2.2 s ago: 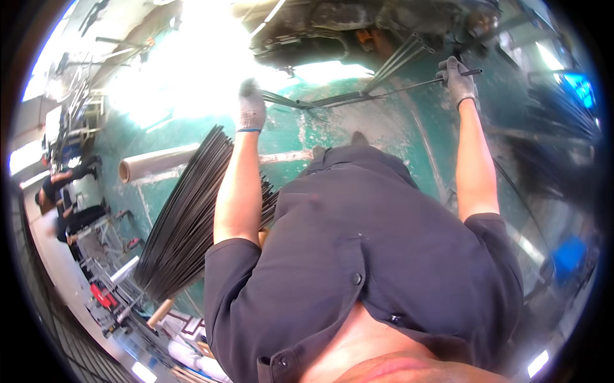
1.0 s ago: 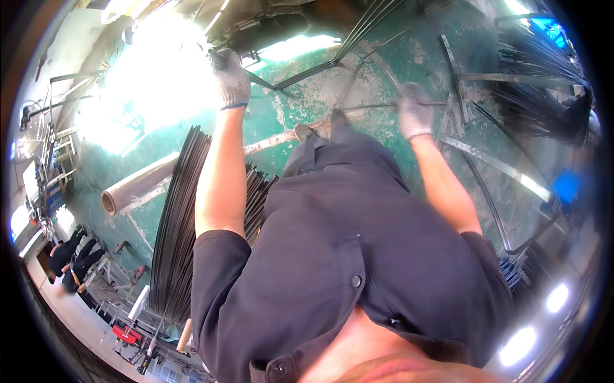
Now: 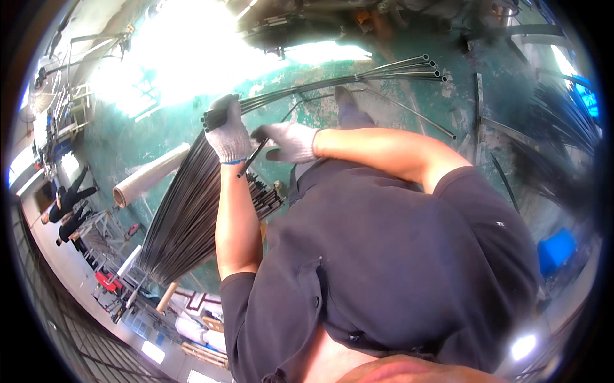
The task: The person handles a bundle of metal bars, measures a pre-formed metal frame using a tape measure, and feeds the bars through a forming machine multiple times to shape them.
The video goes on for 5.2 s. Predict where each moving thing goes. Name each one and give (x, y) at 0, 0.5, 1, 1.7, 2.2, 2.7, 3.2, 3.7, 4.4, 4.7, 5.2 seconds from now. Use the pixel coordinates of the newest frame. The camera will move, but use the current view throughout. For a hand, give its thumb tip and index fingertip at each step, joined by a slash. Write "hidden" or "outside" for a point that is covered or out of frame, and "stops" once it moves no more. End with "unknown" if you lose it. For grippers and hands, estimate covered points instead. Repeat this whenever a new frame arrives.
bundle of U-shaped metal tubes: (324, 83) (324, 95) (326, 107) (321, 105) (317, 108) (318, 104) (322, 101) (326, 102) (309, 112) stops
single U-shaped metal tube: (334, 94) (331, 100) (330, 105) (328, 102) (321, 108) (321, 104) hidden hidden hidden hidden hidden
left hand: (235, 102)/(236, 98) (239, 99)/(240, 98) (241, 104)/(238, 102) (240, 101)/(238, 97) (238, 128)/(230, 102) (246, 107)/(240, 99) (241, 100)/(237, 99) (231, 104)/(228, 98) (232, 103)/(231, 96) (236, 108)/(238, 102) (234, 109)/(234, 103)
right hand: (270, 156)/(256, 138) (411, 117)/(416, 124) (409, 87)/(406, 92) (409, 70)/(406, 75) (412, 71)/(410, 76) (404, 72)/(403, 75) (395, 68)/(404, 71) (396, 59)/(402, 56) (411, 50)/(409, 40) (413, 56)/(407, 50) (414, 60)/(408, 53)

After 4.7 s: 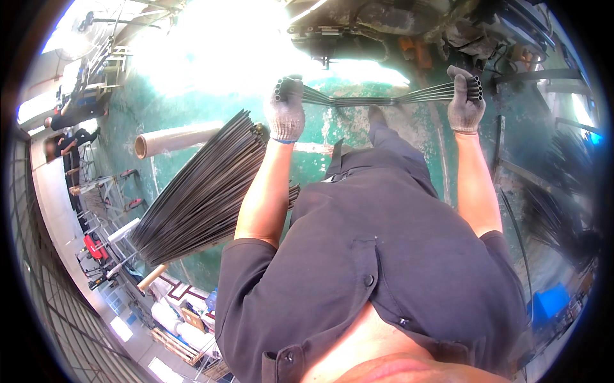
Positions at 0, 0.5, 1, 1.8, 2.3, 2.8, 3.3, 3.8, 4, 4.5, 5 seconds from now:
bundle of U-shaped metal tubes: (363, 101) (365, 104) (365, 101) (365, 108) (357, 116) (354, 110) (349, 117) (347, 122) (346, 123) (341, 120) (344, 114)
left hand: (297, 82)/(300, 77) (295, 82)/(297, 77) (296, 85)/(297, 81) (300, 82)/(298, 79) (302, 88)/(303, 85) (300, 93)/(300, 90) (303, 91)/(304, 87) (306, 93)/(306, 89) (307, 94)/(308, 90) (303, 97)/(302, 93) (303, 93)/(302, 89)
right hand: (459, 75)/(454, 71) (460, 79)/(455, 73) (460, 77)/(456, 72) (461, 75)/(457, 73) (463, 85)/(458, 84) (462, 88)/(456, 86) (465, 82)/(460, 80) (463, 86)/(458, 85) (466, 88)/(460, 88) (464, 83)/(457, 82) (462, 78)/(456, 78)

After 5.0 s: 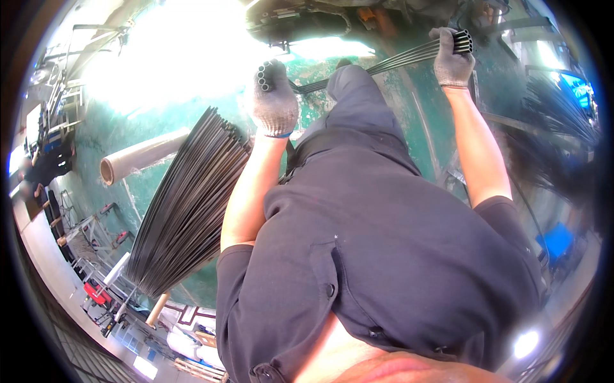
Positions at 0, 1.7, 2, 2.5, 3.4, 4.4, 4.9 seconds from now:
bundle of U-shaped metal tubes: (328, 83) (356, 57) (371, 55) (379, 59) (376, 64) (363, 65) (364, 64)
left hand: (279, 67)/(277, 63) (271, 58)/(267, 52) (268, 64)/(268, 59) (264, 68)/(257, 62) (275, 73)/(258, 61) (282, 80)/(260, 68) (278, 79)/(262, 70)
right hand: (444, 31)/(437, 32) (436, 26)/(434, 25) (436, 28)/(434, 29) (440, 35)/(438, 29) (436, 57)/(448, 24) (425, 49)/(433, 21) (419, 49)/(422, 30)

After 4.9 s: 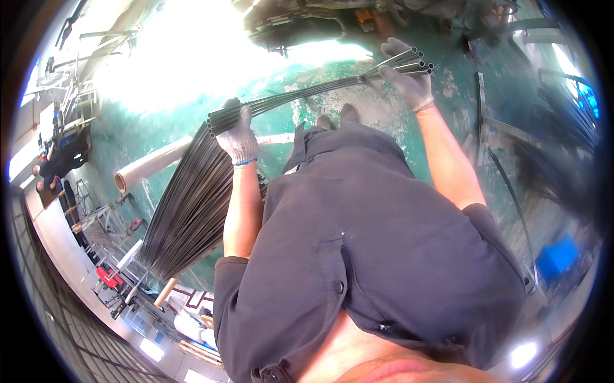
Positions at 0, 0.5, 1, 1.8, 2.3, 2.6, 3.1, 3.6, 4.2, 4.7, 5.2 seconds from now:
bundle of U-shaped metal tubes: (326, 87) (288, 107) (481, 266) (511, 313) (534, 322) (518, 259) (507, 299) stops
left hand: (246, 108)/(233, 100) (238, 107)/(227, 107) (439, 134)/(440, 138) (493, 106)/(493, 124) (517, 141)/(516, 150) (500, 123)/(499, 125) (507, 73)/(505, 68) unknown
right hand: (382, 68)/(389, 45) (356, 67)/(362, 72) (300, 97)/(324, 78) (478, 270)/(477, 265) (539, 259)/(536, 253) (510, 243)/(512, 244) (518, 214)/(511, 215) unknown

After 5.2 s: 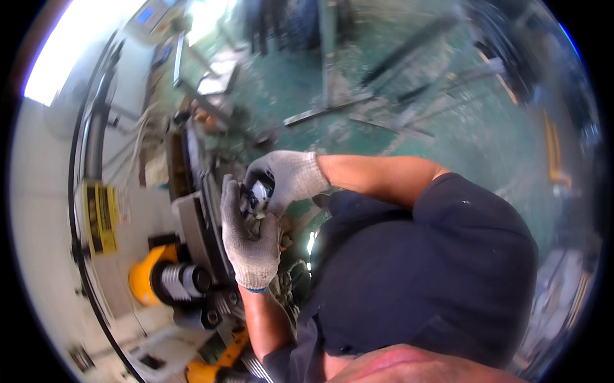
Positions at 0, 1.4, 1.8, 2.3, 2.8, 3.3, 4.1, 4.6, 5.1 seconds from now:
tape measure: (259, 196) (430, 74) (414, 72) (412, 62) (422, 64) (442, 45) (489, 31) (477, 24) outside
U-shaped metal tube frame: hidden (493, 47) (481, 42) (486, 51) (484, 54) (481, 45) (512, 34) (508, 32) (531, 39)
left hand: (269, 214)/(233, 183) (435, 75)/(431, 79) (420, 72)/(416, 77) (419, 63)/(415, 68) (427, 65)/(424, 69) (446, 49)/(444, 49) (484, 35)/(480, 34) (480, 28)/(477, 26) outside
right hand: (273, 219)/(253, 194) (501, 59)/(495, 62) (493, 49)/(490, 50) (491, 50)/(489, 53) (492, 65)/(489, 68) (508, 84)/(502, 81) (545, 73)/(534, 74) (549, 83)/(552, 83) (578, 102)/(570, 105)

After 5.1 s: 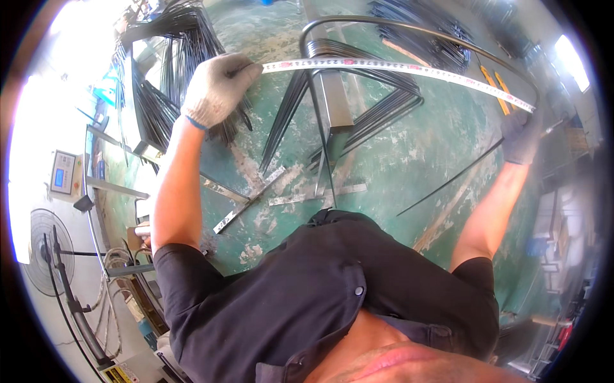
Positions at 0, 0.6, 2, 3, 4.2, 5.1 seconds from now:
tape measure: (242, 70) (254, 54) (260, 45) (260, 41) (277, 39) (276, 37)
left hand: (257, 70)/(250, 69) (271, 56)/(260, 55) (275, 47)/(261, 47) (277, 44)/(262, 44) (296, 41)/(275, 41) (296, 40)/(276, 40)
right hand: (538, 106)/(525, 121) (532, 105)/(520, 119) (523, 100)/(512, 109) (518, 98)/(507, 105) (514, 99)/(504, 106) (512, 97)/(502, 105)

